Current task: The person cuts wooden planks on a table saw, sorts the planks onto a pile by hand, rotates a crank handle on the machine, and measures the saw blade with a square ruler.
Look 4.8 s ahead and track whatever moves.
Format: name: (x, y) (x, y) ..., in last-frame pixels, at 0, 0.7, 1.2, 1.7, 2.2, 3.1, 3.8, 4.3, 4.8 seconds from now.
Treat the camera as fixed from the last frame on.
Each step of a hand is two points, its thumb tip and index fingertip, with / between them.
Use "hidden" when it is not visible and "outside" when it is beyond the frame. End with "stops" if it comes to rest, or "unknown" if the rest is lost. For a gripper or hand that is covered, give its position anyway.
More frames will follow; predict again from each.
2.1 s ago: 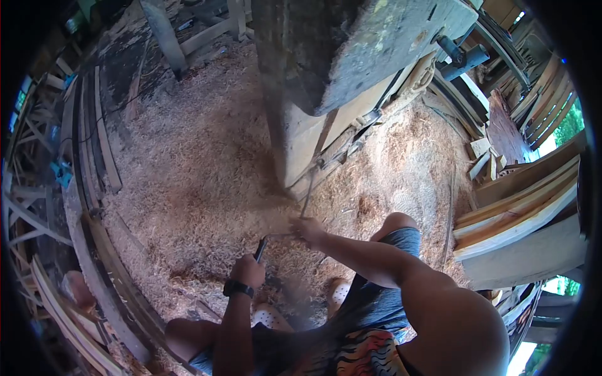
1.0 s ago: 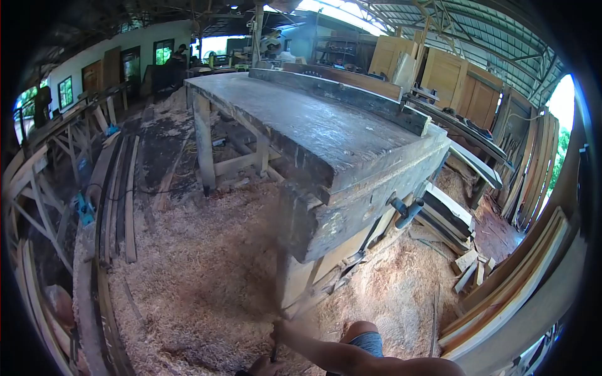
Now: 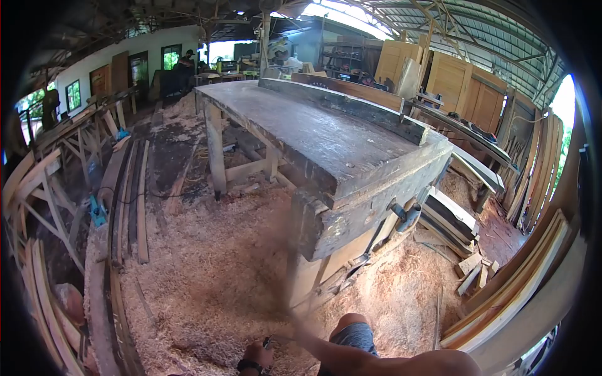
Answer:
bent metal crank handle: (285, 338) (283, 339) (275, 330) (276, 331) (275, 330) (290, 351) (268, 332) (272, 331) (278, 345)
left hand: (271, 348)/(263, 348) (267, 348)/(259, 348) (257, 340)/(251, 338) (258, 342)/(251, 343) (257, 344)/(249, 343) (276, 359)/(269, 358) (264, 349)/(258, 348) (253, 343)/(249, 340) (272, 358)/(268, 353)
right hand: (287, 324)/(286, 323) (282, 324)/(287, 326) (282, 319)/(287, 320) (287, 315)/(289, 317) (285, 324)/(285, 316) (282, 309)/(280, 309) (284, 329)/(285, 326) (293, 329)/(290, 323) (280, 317)/(280, 312)

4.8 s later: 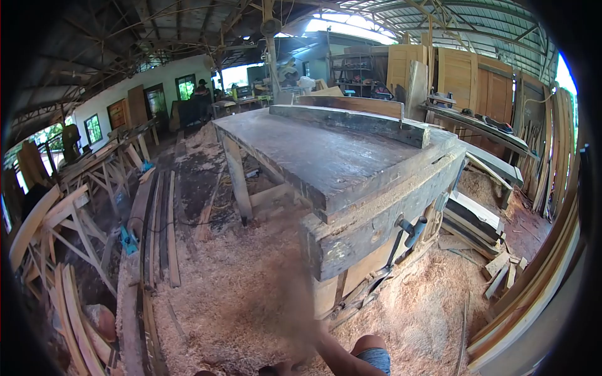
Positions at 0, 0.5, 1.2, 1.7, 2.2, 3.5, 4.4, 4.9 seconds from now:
bent metal crank handle: (303, 359) (290, 345) (295, 357) (300, 357) (297, 342) (294, 340) (301, 339) (300, 337)
left hand: (296, 371)/(293, 366) (283, 362)/(279, 361) (289, 365)/(283, 362) (286, 372)/(282, 369) (272, 350)/(277, 354) (268, 352)/(275, 357) (281, 369)/(279, 361) (257, 345)/(255, 342)
right hand: (305, 333)/(305, 328) (300, 345)/(303, 336) (301, 316)/(295, 318) (316, 329)/(311, 330) (326, 326)/(318, 318) (337, 314)/(338, 318) (309, 339)/(308, 327) (397, 266)/(399, 246)

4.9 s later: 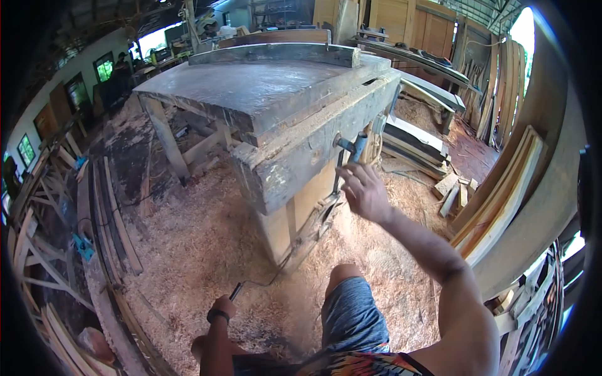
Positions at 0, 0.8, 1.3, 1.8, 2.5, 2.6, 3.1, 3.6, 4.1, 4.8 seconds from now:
bent metal crank handle: (268, 284) (254, 283) (256, 285) (257, 284) (271, 285) (273, 284) (275, 282) (275, 284) (276, 289) (258, 288)
left hand: (231, 305)/(229, 302) (235, 304)/(235, 305) (236, 304)/(235, 306) (239, 304)/(237, 304) (242, 304)/(238, 307) (241, 304)/(238, 308) (244, 302)/(241, 305) (249, 306)/(243, 308) (257, 309)/(252, 313) (251, 305)/(246, 310)
right hand: (344, 186)/(342, 165) (364, 161)/(370, 143) (349, 165)/(357, 141) (350, 172)/(355, 141) (352, 165)/(369, 124) (357, 177)/(350, 139) (337, 142)/(343, 146) (345, 135)/(348, 144) (350, 132)/(348, 144) (353, 131)/(370, 126)

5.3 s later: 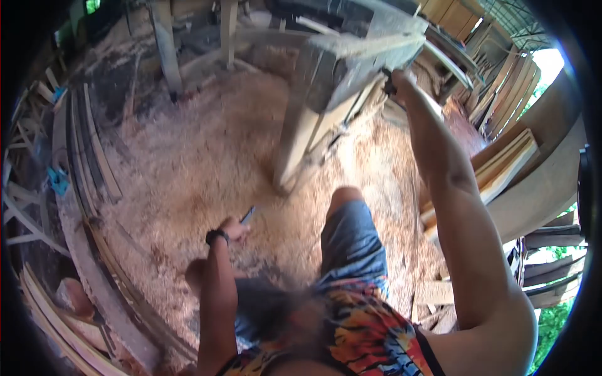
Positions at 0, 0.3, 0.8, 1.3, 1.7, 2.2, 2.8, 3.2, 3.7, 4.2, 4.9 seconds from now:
bent metal crank handle: (263, 200) (271, 198) (269, 192) (274, 198) (287, 203) (286, 193) (282, 188) (277, 193) (284, 204) (304, 206) (305, 217)
left hand: (250, 229)/(246, 231) (253, 213)/(249, 217) (256, 221)/(259, 219) (272, 223)/(266, 232) (284, 229)/(278, 241) (278, 218)/(268, 232) (262, 220)/(250, 227) (258, 221)/(250, 223) (255, 214)/(248, 214) (298, 227)/(291, 226) (289, 235)/(280, 239)
right hand: (393, 71)/(389, 75) (397, 69)/(389, 75) (399, 68)/(397, 76) (402, 68)/(397, 74) (399, 68)/(398, 77) (397, 68)/(396, 76) (316, 157)/(319, 158) (291, 178)/(290, 180) (297, 176)/(297, 180) (304, 174)/(305, 177) (290, 182)/(296, 190)

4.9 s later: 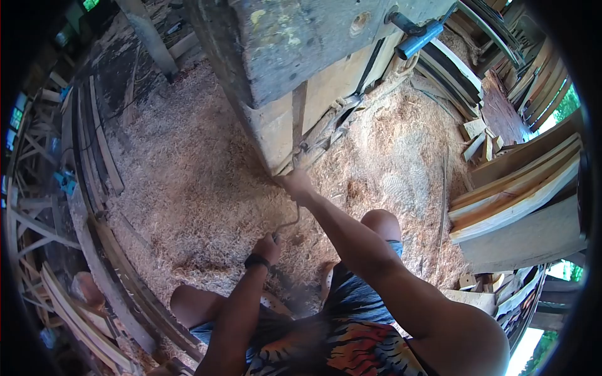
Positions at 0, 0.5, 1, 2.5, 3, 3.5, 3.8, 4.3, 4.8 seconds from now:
bent metal crank handle: (298, 217) (310, 206) (311, 201) (481, 44) (459, 51) (454, 48) (453, 44) (463, 6) hidden
left hand: (280, 237)/(271, 239) (304, 232)/(301, 234) (299, 228)/(295, 228) (423, 334)/(393, 345) (556, 178)/(540, 211) (555, 138)/(549, 166) (549, 140)/(542, 164) (546, 126)/(542, 148) unknown
right hand: (278, 175)/(289, 184) (294, 165)/(297, 167) (304, 171)/(305, 173) (468, 36)/(465, 41) (443, 30)/(441, 32) (435, 32)/(435, 33) (436, 30)/(435, 32) (459, 5)/(461, 6) unknown

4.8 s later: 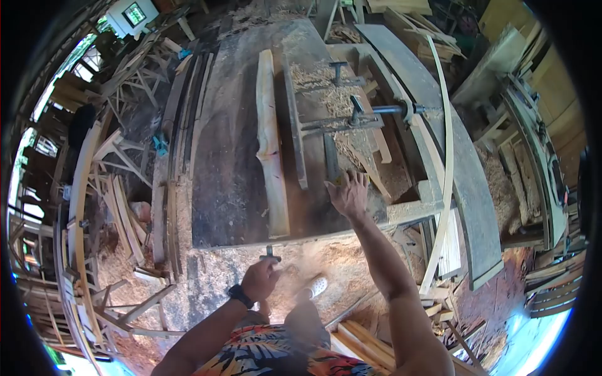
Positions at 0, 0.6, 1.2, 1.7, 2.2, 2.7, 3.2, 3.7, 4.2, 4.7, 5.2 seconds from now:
rough pale wooden plank: (270, 150) (250, 136) (225, 159) (228, 174) (248, 177) (248, 177) (248, 177) (238, 169) (245, 189) (239, 220) (248, 235)
yellow-handled square ruler: (333, 171) (344, 221) hidden hidden hidden (244, 288) (201, 293) (168, 268) (162, 224) (171, 155) (228, 143)
left hand: (281, 273)/(275, 262) (238, 214)/(222, 189) (223, 258)/(208, 240) (273, 274)/(274, 273) (301, 314)/(315, 303) (237, 290)/(248, 298) (191, 293)/(195, 300) (162, 270)/(172, 276) (155, 224)/(161, 232) (166, 166)/(167, 166) (217, 146)/(219, 147)
right hand: (329, 183)/(343, 174) (328, 234)/(346, 235) (321, 330)/(319, 330) (320, 317)/(323, 315) (333, 342)/(340, 335) (239, 333)/(239, 322) (218, 267)/(219, 253) (216, 189)/(226, 162) (234, 221)/(241, 197) (236, 238)/(236, 211) (225, 214)/(239, 214)

